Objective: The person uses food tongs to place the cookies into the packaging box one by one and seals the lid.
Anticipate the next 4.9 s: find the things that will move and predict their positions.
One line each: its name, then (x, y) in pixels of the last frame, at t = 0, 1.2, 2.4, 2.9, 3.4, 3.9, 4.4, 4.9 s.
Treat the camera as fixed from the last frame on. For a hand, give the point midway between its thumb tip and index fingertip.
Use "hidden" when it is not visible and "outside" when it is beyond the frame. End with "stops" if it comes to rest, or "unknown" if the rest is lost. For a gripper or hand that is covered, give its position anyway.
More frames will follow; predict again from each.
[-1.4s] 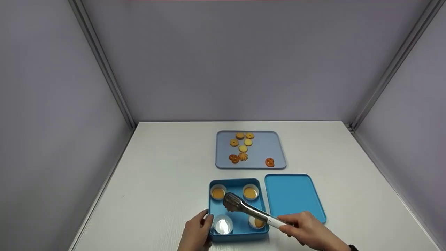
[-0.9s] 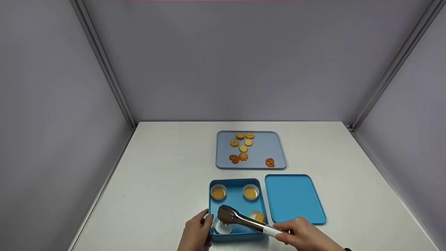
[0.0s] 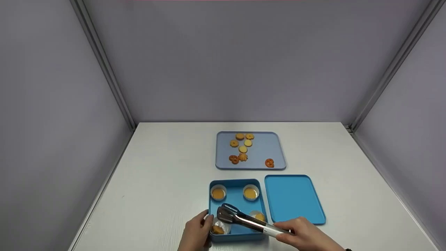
metal food tongs with white handles: (259, 225) (297, 195) (333, 193) (335, 195) (331, 190) stops
right hand: (272, 234) (308, 208) (338, 203) (339, 204) (334, 199) (321, 195) (317, 201) (319, 200)

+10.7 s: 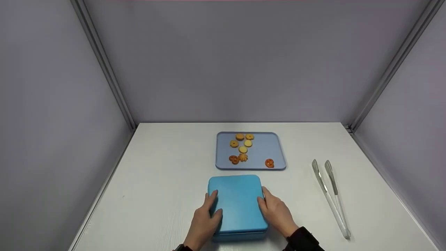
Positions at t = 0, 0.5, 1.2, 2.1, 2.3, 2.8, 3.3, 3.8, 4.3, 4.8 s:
left hand: (217, 199) (209, 202) (213, 201) (214, 204) (214, 205) (216, 201) (231, 206) stops
right hand: (259, 193) (258, 194) (263, 195) (264, 196) (264, 197) (262, 195) (255, 203) stops

